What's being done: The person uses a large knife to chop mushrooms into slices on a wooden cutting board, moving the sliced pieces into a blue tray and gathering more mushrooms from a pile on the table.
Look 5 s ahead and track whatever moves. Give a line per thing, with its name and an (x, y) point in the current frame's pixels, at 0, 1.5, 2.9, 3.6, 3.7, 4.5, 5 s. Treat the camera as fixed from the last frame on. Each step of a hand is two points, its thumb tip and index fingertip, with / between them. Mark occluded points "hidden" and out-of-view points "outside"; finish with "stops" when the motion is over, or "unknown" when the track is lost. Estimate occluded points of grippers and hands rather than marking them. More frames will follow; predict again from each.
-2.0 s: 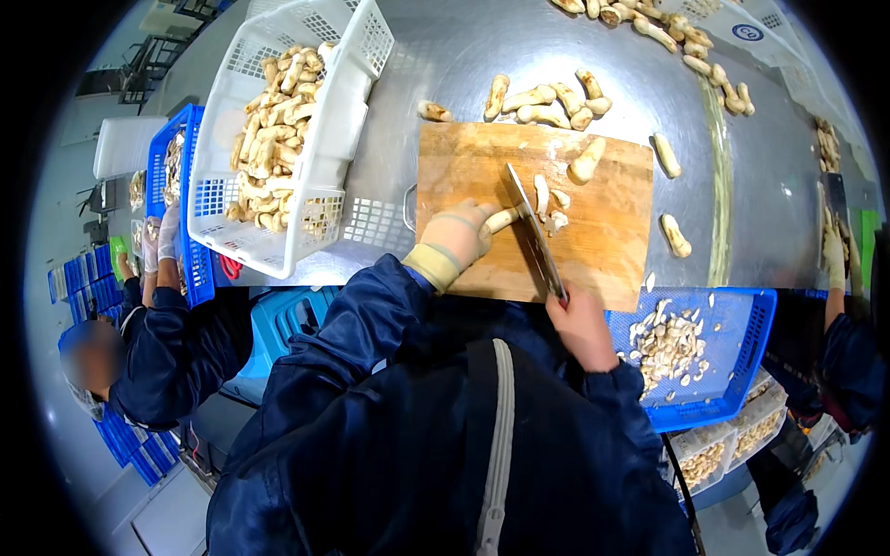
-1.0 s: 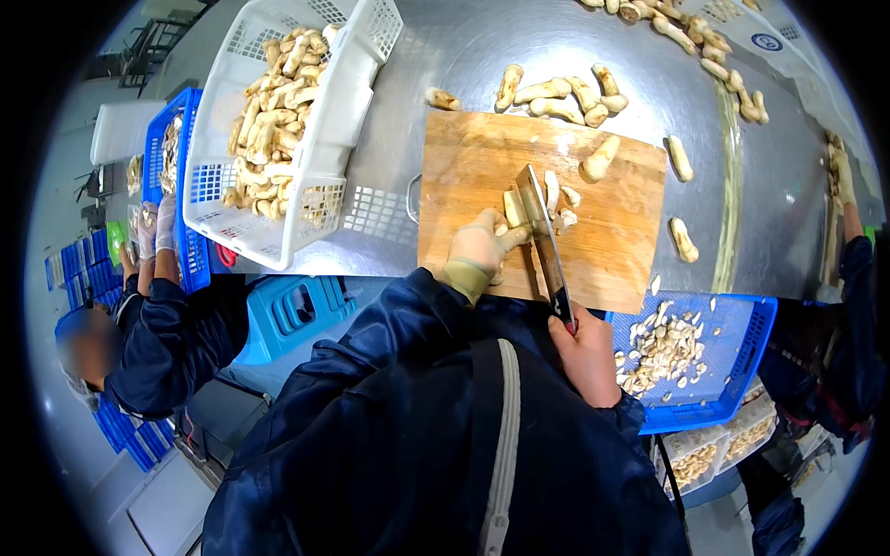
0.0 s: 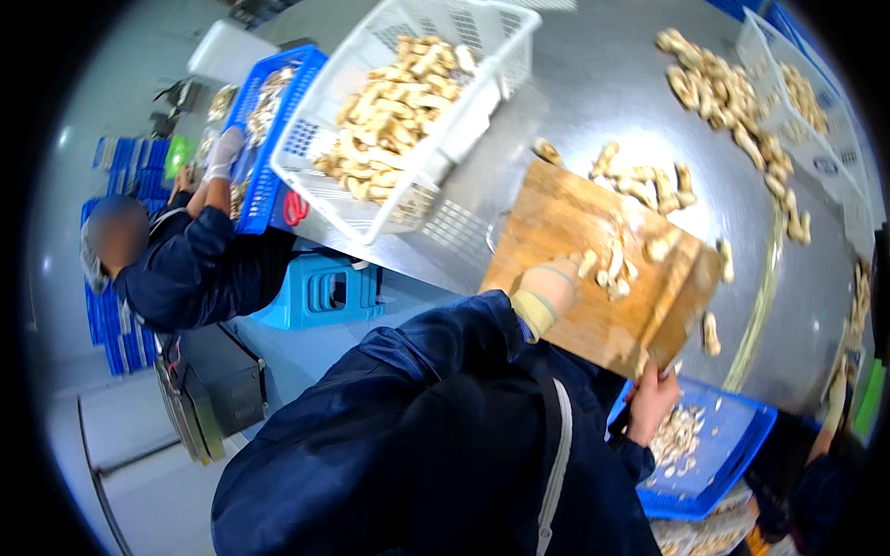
large steel cleaver: (681, 313) (592, 279) (605, 249) (618, 277) (624, 277) (586, 282) (565, 305)
plump pale mushroom: (663, 245) (573, 254) (568, 261) hidden hidden hidden hidden
brown-tipped mushroom: (604, 160) (604, 160) (604, 160) (607, 163) (608, 164) (566, 274) (546, 276)
left hand: (577, 276)/(576, 260) (568, 256)/(564, 238) (569, 273)/(551, 250) (597, 163)/(595, 155) (593, 169)/(596, 161) (570, 273)/(560, 268) (555, 274)/(552, 259)
right hand: (644, 362)/(644, 359) (579, 341)/(583, 338) (599, 311)/(601, 315) (606, 335)/(610, 331) (608, 335)/(612, 331) (579, 351)/(583, 340) (557, 375)/(568, 366)

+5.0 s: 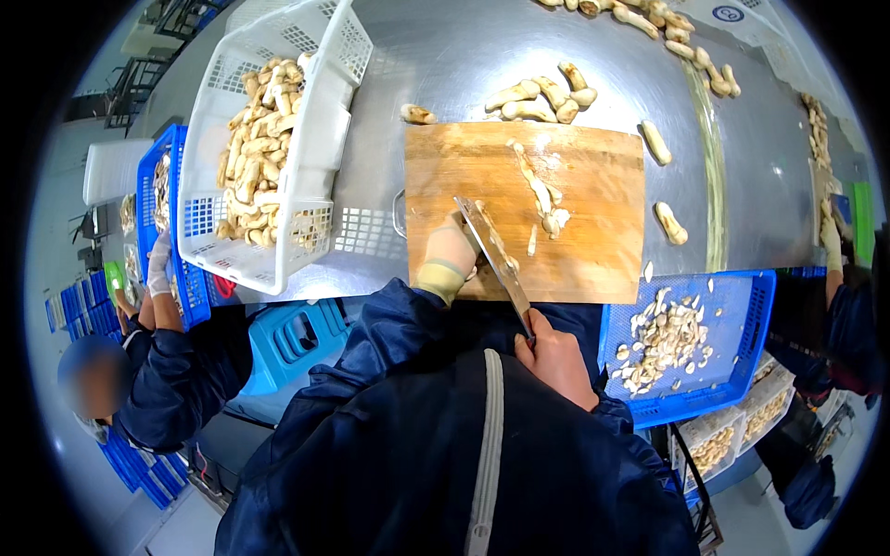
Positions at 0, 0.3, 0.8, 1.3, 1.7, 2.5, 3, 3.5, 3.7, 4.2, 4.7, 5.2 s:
large steel cleaver: (496, 260) (492, 256) (536, 188) (624, 198) (618, 196) (547, 204) (516, 194) (501, 216) (493, 242) (505, 261) (498, 211) (621, 187)
brown-tipped mushroom: (473, 236) (470, 235) (489, 227) (254, 158) hidden hidden hidden hidden hidden hidden hidden hidden
long cream mushroom: (513, 95) (513, 95) (513, 95) (513, 95) (513, 95) (478, 219) (483, 219) (491, 220) (475, 233) (479, 238) (489, 221) (488, 190)
left hand: (481, 230)/(473, 216) (478, 227)/(468, 215) (497, 223)/(469, 216) (287, 171)/(269, 152) (501, 94)/(496, 69) (466, 224)/(450, 212) (472, 226)/(455, 216) (503, 240)/(486, 235) (496, 237)/(484, 225) (497, 238)/(480, 236) (496, 236)/(482, 235) (500, 199)/(490, 168)
right hand: (518, 335)/(527, 321) (516, 331)/(524, 316) (545, 264)/(548, 255) (615, 259)/(614, 261) (608, 263)/(608, 259) (559, 280)/(556, 283) (529, 262)/(535, 274) (520, 282)/(526, 274) (522, 313)/(531, 301) (527, 340)/(538, 325) (520, 271)/(525, 269) (607, 252)/(603, 251)

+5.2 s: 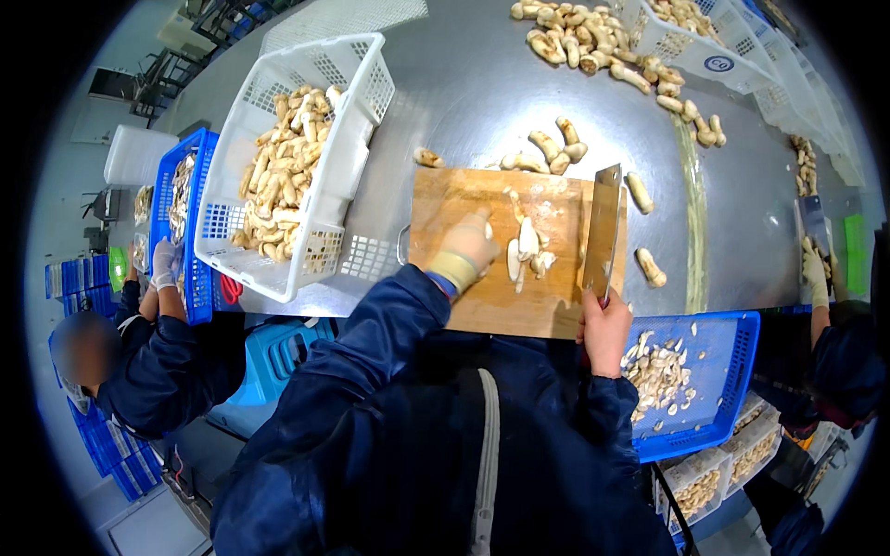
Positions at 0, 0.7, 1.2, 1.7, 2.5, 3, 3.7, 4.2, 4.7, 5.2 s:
large steel cleaver: (604, 232) (577, 239) (502, 278) (498, 250) (497, 250) (511, 275) (536, 228) (572, 237) (549, 273) (523, 230)
curved cream mushroom: (524, 163) (495, 210) (465, 256) (469, 248) (491, 272) (493, 273) (495, 268) (301, 213) hidden hidden
left hand: (495, 241)/(489, 212) (493, 216)/(492, 201) (460, 265)/(458, 256) (471, 263)/(453, 240) (494, 264)/(476, 260) (494, 264)/(483, 262) (506, 266)/(480, 256) (309, 217)/(302, 203) (623, 244)/(636, 210) (651, 268)/(650, 265)
right hand: (588, 291)/(586, 290) (572, 301)/(575, 295) (519, 337)/(524, 337) (507, 311)/(513, 316) (511, 307)/(521, 317) (524, 341)/(530, 342) (541, 291)/(540, 299) (574, 299)/(582, 290) (554, 315)/(561, 309) (543, 318)/(550, 320)

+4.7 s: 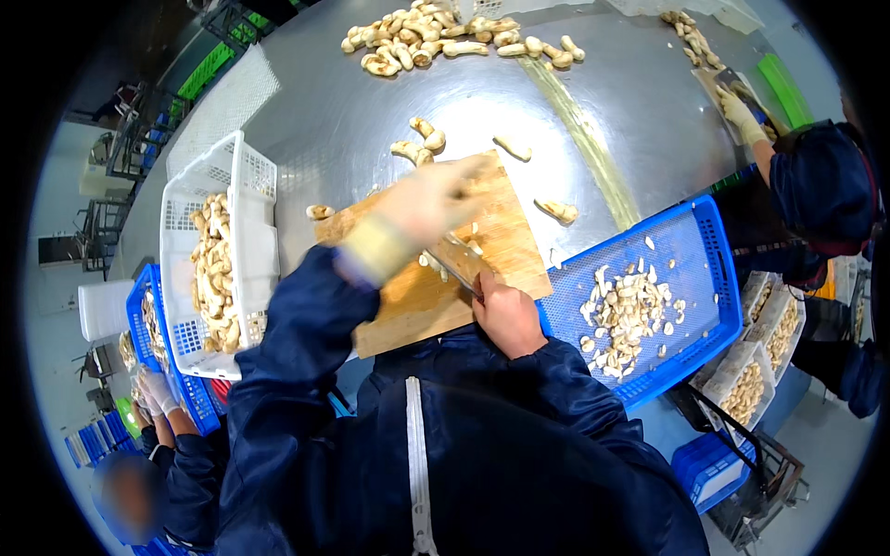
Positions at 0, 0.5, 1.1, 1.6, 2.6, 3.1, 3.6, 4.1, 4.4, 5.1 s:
large steel cleaver: (456, 260) (413, 235) (462, 200) (426, 256) (438, 261) (431, 269) (440, 275) (428, 257) (448, 219) (507, 212)
stubby yellowish mushroom: (556, 211) (561, 207) (422, 232) (354, 244) (422, 258) (420, 264) (419, 260) (420, 258) (413, 262) hidden
left hand: (484, 201)/(486, 163) (560, 207)/(560, 204) (404, 227)/(412, 212) (363, 256)/(347, 235) (424, 274)/(411, 260) (427, 276)/(402, 253) (439, 269)/(412, 242) (435, 269)/(406, 244) (413, 263)/(389, 245) (442, 158)/(420, 147)
right hand: (479, 295)/(483, 287) (472, 303)/(482, 302) (476, 260)/(480, 271) (454, 298)/(467, 308) (467, 313)/(472, 298) (461, 317)/(467, 308) (473, 331)/(481, 317) (455, 306)/(464, 301) (471, 278)/(475, 280) (518, 271)/(524, 268)

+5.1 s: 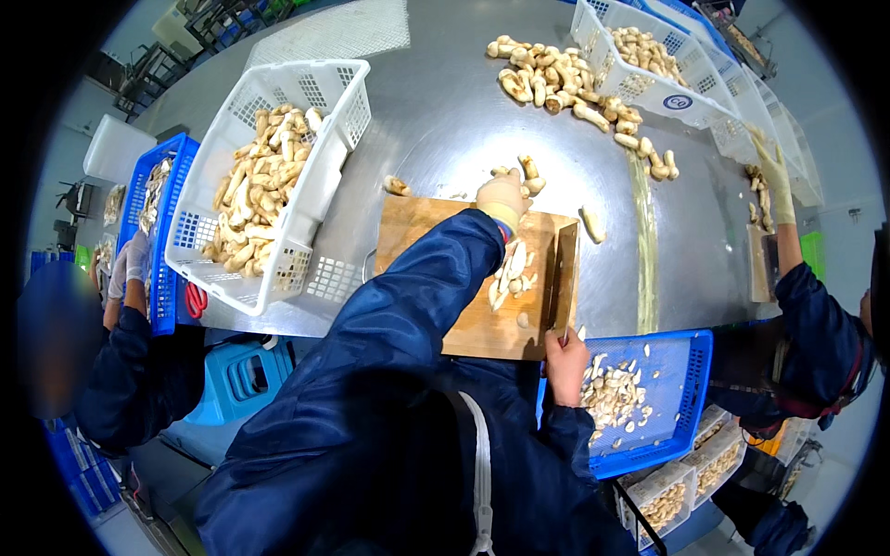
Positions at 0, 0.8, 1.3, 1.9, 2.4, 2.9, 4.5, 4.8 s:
large steel cleaver: (565, 278) (564, 278) (564, 276) (557, 276) (523, 282) (491, 304) (456, 319) (453, 314)
bent brown-capped mushroom: (506, 177) (461, 310) (454, 304) (490, 272) (450, 286) (453, 290) (435, 294) (433, 299)
left hand: (529, 201)/(515, 180) (457, 291)/(465, 260) (446, 288)/(461, 276) (506, 299)/(496, 259) (442, 305)/(444, 285) (446, 310)/(448, 290) (448, 300)/(438, 287) (444, 311)/(435, 284)
right hand: (551, 331)/(554, 331) (554, 328)/(553, 328) (553, 327)/(553, 324) (548, 328)/(552, 322) (524, 350)/(526, 343) (504, 360)/(511, 359) (481, 382)/(491, 372) (480, 374)/(487, 368)

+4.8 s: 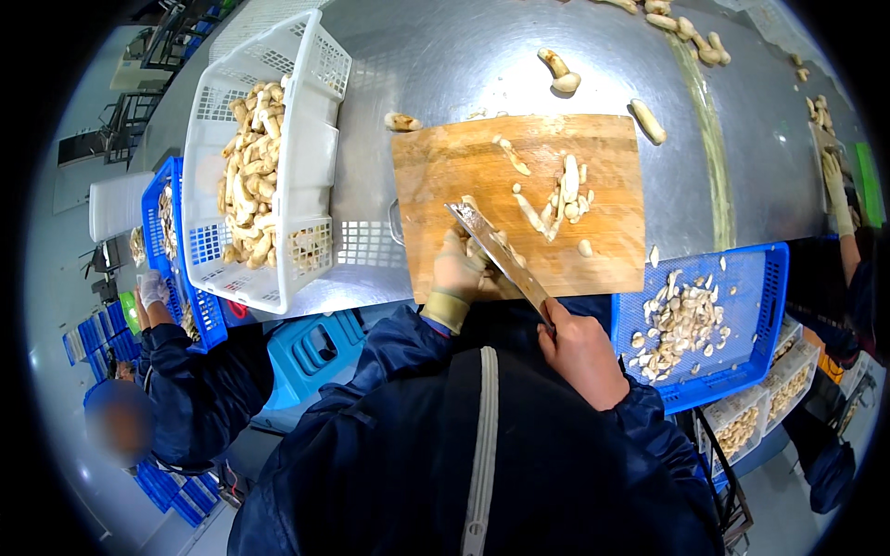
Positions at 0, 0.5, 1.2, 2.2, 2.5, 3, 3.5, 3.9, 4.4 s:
large steel cleaver: (501, 257) (495, 198) (533, 194) (616, 172) (652, 202) (550, 194) (492, 219) (499, 214) (515, 221)
bent brown-capped mushroom: (476, 240) (481, 220) (511, 210) hidden hidden hidden hidden hidden hidden
round-capped mushroom with brown stem: (560, 71) (560, 71) (560, 71) (560, 71) (566, 71) (476, 161) (468, 211) (472, 200) (476, 200)
left hand: (492, 248)/(477, 219) (491, 241)/(476, 239) (497, 225)/(495, 214) (330, 134)/(309, 107) (600, 106)/(591, 71) (459, 162)/(486, 151) (470, 223)/(448, 200) (495, 213)/(469, 202) (499, 216)/(474, 206)
right hand: (542, 325)/(550, 316) (528, 263)/(534, 265) (556, 263)/(563, 266) (611, 247)/(611, 263) (637, 286)/(636, 302) (578, 269)/(576, 287) (533, 287)/(537, 303) (530, 281)/(534, 277) (543, 288)/(551, 278)

